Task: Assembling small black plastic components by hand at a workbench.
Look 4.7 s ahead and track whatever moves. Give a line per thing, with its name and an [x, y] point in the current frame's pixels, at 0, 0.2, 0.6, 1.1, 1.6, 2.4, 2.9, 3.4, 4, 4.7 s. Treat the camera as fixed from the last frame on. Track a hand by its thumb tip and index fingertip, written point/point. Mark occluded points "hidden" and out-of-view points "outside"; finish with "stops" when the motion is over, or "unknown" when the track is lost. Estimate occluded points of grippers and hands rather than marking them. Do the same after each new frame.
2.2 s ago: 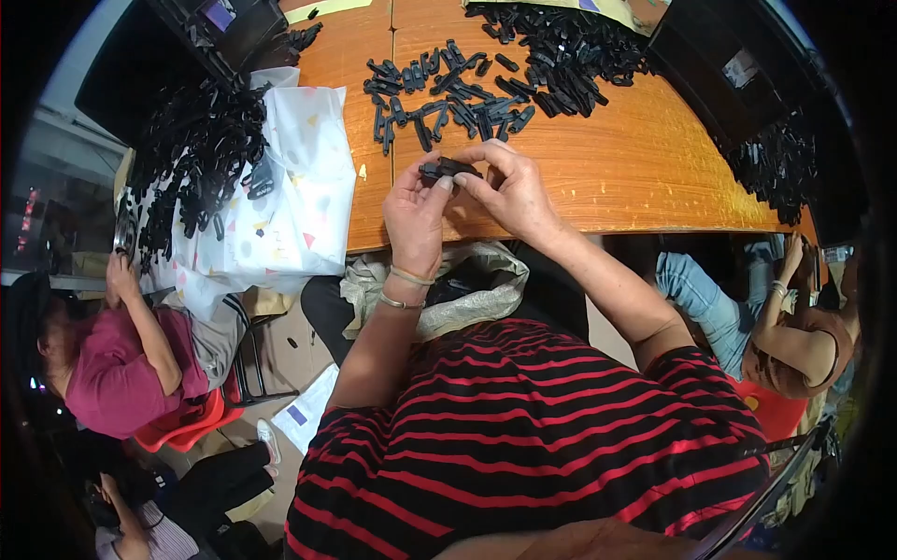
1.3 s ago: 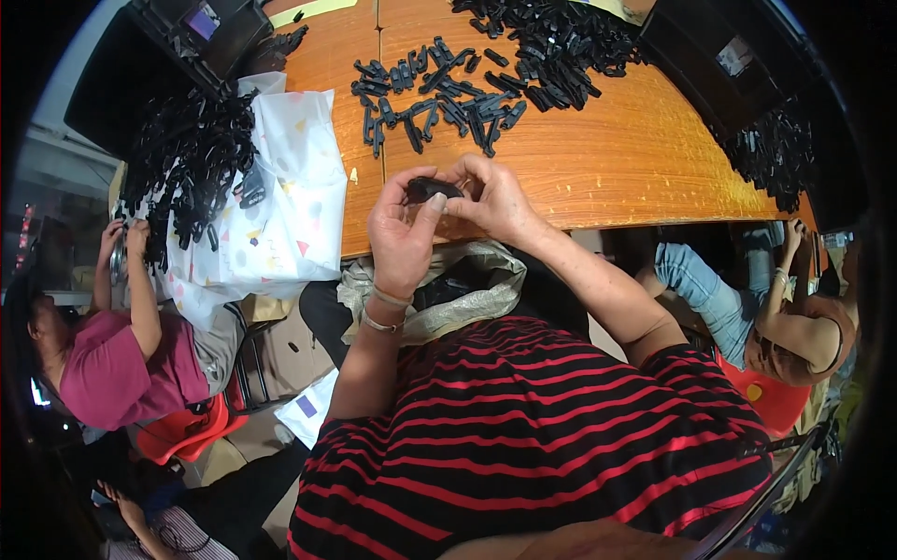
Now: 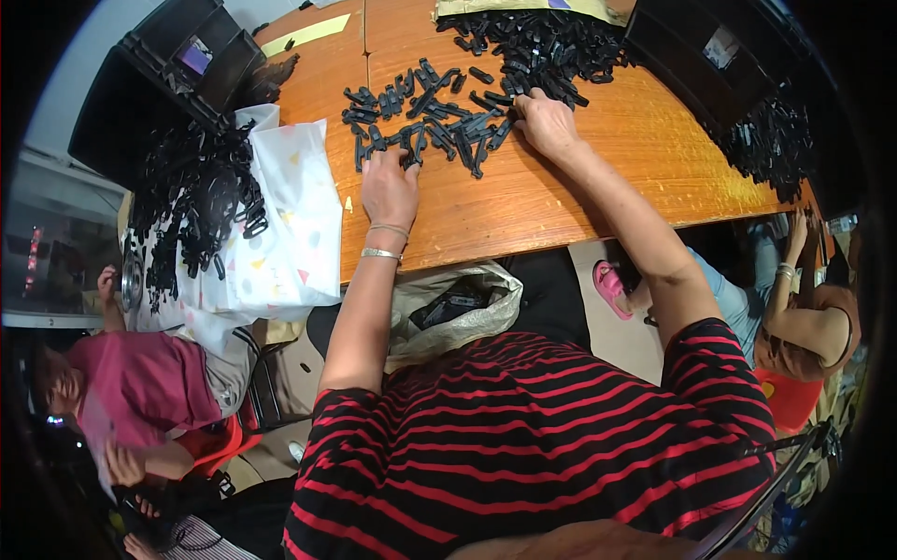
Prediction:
black plastic clip base: [409, 157] [410, 160] [415, 148] [412, 162] [445, 182] [466, 197] [456, 201] [460, 203] [459, 231] hidden
black plastic clip cover: hidden hidden hidden hidden [521, 178] [528, 168] [476, 195] [467, 197] [464, 226] hidden
left hand: [413, 166]/[403, 155] [414, 169]/[404, 161] [412, 156]/[401, 155] [411, 172]/[403, 158] [443, 190]/[443, 173] [465, 202]/[463, 184] [463, 205]/[461, 184] [467, 206]/[461, 178] [461, 235]/[456, 214] [477, 172]/[465, 163]
right hand: [521, 122]/[524, 108] [528, 132]/[530, 116] [524, 127]/[517, 117] [526, 143]/[528, 121] [510, 155]/[520, 157] [538, 174]/[530, 161] [478, 205]/[472, 186] [469, 212]/[474, 180] [467, 241]/[478, 220] [518, 129]/[524, 120]

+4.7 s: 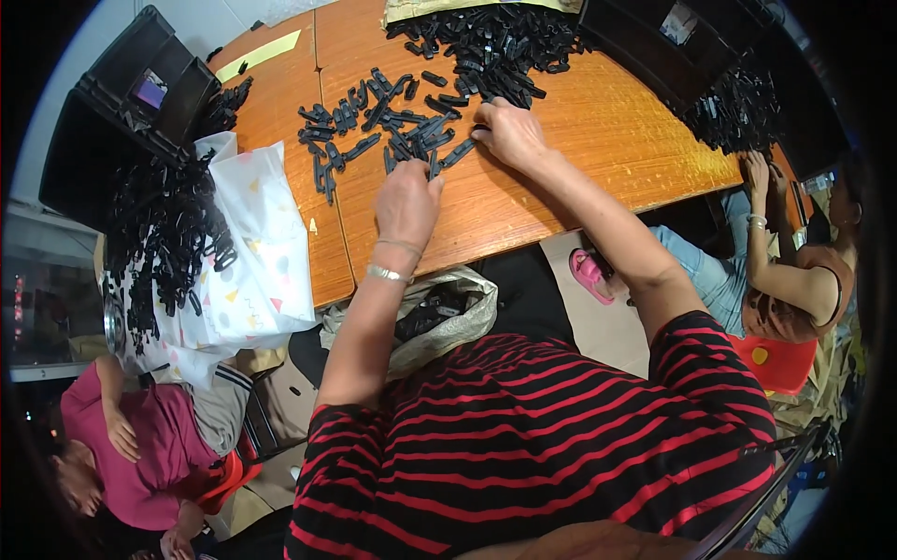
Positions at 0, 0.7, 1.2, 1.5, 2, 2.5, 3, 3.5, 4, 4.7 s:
black plastic clip cover: [481, 129] [481, 167] [477, 172] [440, 180] [415, 190] [413, 191] [407, 196] [408, 209] hidden hidden
black plastic clip base: [433, 165] [434, 182] [424, 194] [415, 197] [404, 193] [407, 193] [405, 199] [408, 211] hidden hidden
black plastic clip base: [390, 158] [390, 158] [390, 158] [390, 158] [390, 158] [390, 158] [390, 158] [390, 158] [390, 158] [404, 172]
left hand: [439, 177]/[426, 169] [429, 193]/[421, 191] [428, 204]/[419, 184] [431, 202]/[419, 179] [421, 200]/[411, 176] [414, 195]/[409, 173] [424, 198]/[406, 175] [421, 215]/[411, 197] [397, 179]/[381, 170] [403, 183]/[393, 181]
right hand: [477, 128]/[482, 119] [505, 161]/[508, 157] [488, 179]/[491, 163] [450, 189]/[454, 177] [434, 197]/[429, 180] [435, 197]/[429, 177] [433, 198]/[426, 172] [424, 220]/[425, 195] [444, 314]/[447, 288] [457, 106]/[461, 99]

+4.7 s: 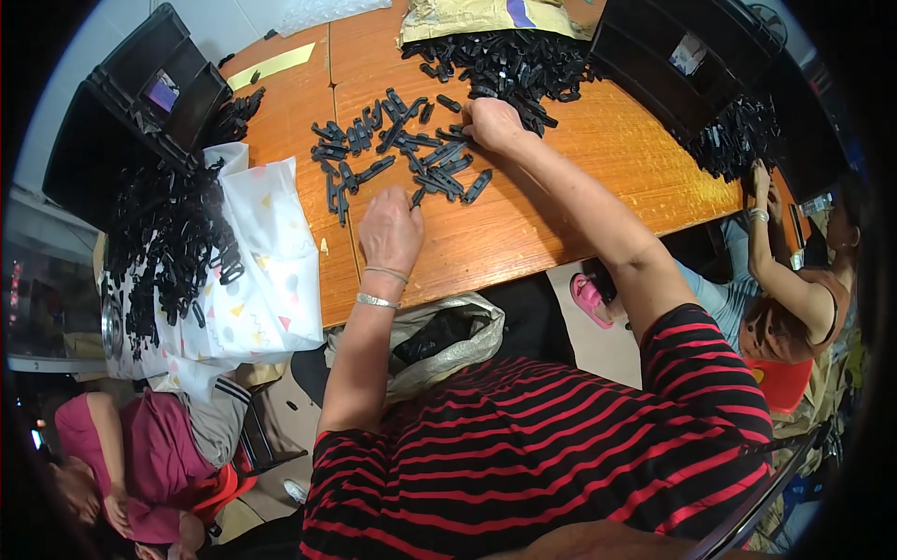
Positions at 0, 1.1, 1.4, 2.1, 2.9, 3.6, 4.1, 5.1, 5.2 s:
black plastic clip base: [416, 197] [393, 207] [391, 210] [395, 228] hidden hidden hidden hidden hidden
black plastic clip cover: [460, 130] [419, 198] [415, 201] [403, 218] hidden hidden hidden hidden hidden
black plastic clip base: hidden hidden hidden hidden [437, 197] [443, 207] [435, 211] [435, 225] [437, 228]
black plastic clip cover: hidden hidden hidden hidden hidden [508, 148] [495, 148] [441, 220] [442, 224]
left hand: [413, 207]/[404, 204] [409, 210]/[402, 190] [409, 210]/[400, 189] [414, 225]/[410, 214] [424, 202]/[421, 188] [437, 216]/[433, 203] [436, 220]/[433, 210] [442, 224]/[431, 205] [442, 232]/[435, 211]
right hand: [468, 131]/[472, 124] [427, 209]/[428, 191] [424, 211]/[426, 197] [413, 233]/[418, 210] [503, 174]/[506, 168] [504, 158]/[509, 143] [501, 156]/[500, 140] [444, 240]/[445, 215] [447, 246]/[451, 222]

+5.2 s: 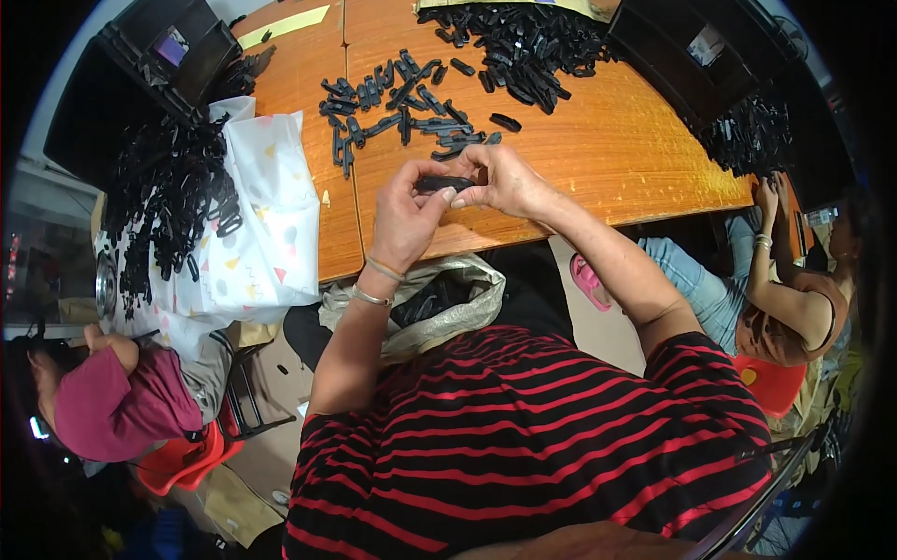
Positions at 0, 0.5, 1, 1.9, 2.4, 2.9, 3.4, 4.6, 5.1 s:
black plastic clip cover: [505, 122] [505, 122] [505, 122] [501, 119] [506, 137] [510, 141] [499, 129] [462, 140] [456, 165]
black plastic clip base: [492, 139] [492, 139] [492, 139] [492, 139] [500, 147] [505, 152] [484, 137] [456, 141] [453, 166]
left hand: [449, 190]/[443, 168] [455, 194]/[449, 169] [444, 200]/[439, 173] [485, 176]/[477, 160] [489, 153]/[483, 143] [501, 158]/[491, 140] [482, 143]/[476, 134] [478, 154]/[468, 131] [466, 171]/[464, 165]
right hand: [453, 205]/[457, 182] [454, 199]/[465, 175] [446, 209]/[464, 186] [500, 124]/[508, 113] [509, 143]/[512, 133] [508, 157]/[512, 144] [497, 138]/[496, 121] [481, 157]/[480, 134] [458, 182]/[467, 166]

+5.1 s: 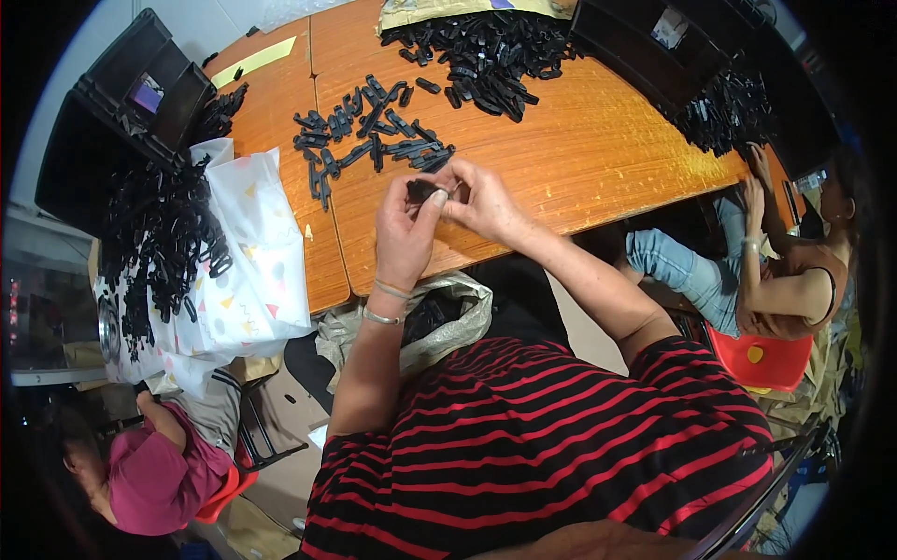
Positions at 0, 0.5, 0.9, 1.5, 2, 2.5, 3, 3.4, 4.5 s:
black plastic clip base: [437, 161] [437, 161] [433, 164] [427, 181] [423, 185] [424, 184] [428, 194] [425, 194] [413, 193]
black plastic clip cover: hidden hidden [478, 111] [457, 171] [466, 165] [477, 173] [448, 186] [449, 188] [436, 190]
left hand: [438, 191]/[436, 186] [427, 310]/[421, 298] [424, 182]/[419, 171] [423, 202]/[415, 198] [408, 189]/[401, 184] [431, 190]/[424, 178] [436, 193]/[430, 179] [435, 194]/[430, 178] [429, 199]/[419, 180]
right hand: [433, 202]/[441, 185] [498, 133]/[501, 129] [479, 114]/[487, 104] [458, 180]/[478, 172] [483, 179]/[465, 174] [483, 180]/[482, 166] [457, 197]/[455, 180] [456, 195]/[450, 185] [445, 203]/[455, 186]

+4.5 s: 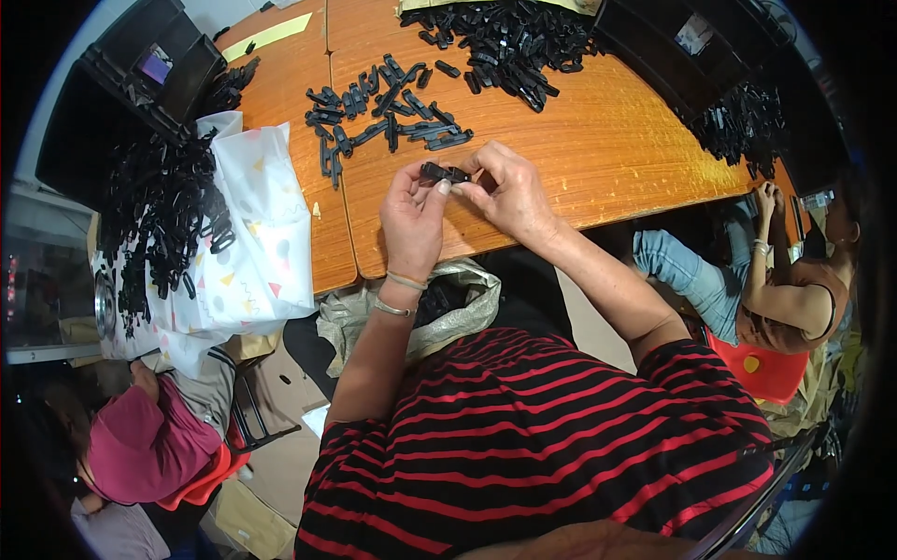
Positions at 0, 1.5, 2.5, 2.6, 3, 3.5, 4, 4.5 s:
black plastic clip base: [448, 140] [448, 140] [448, 140] [448, 140] [452, 141] [439, 162] [434, 176] [441, 178]
black plastic clip cover: hidden hidden hidden [526, 99] [509, 134] [496, 142] [459, 172] [454, 172]
left hand: [444, 182]/[435, 163] [452, 180]/[441, 162] [433, 310]/[432, 297] [445, 261]/[446, 247] [443, 152]/[438, 135] [442, 170]/[432, 160] [441, 179]/[437, 163] [446, 182]/[441, 162]
right hand: [460, 187]/[472, 171] [449, 191]/[464, 163] [529, 119]/[536, 114] [526, 106]/[533, 97] [512, 141]/[507, 128] [508, 156]/[497, 139] [473, 182]/[465, 162] [460, 181]/[453, 161]

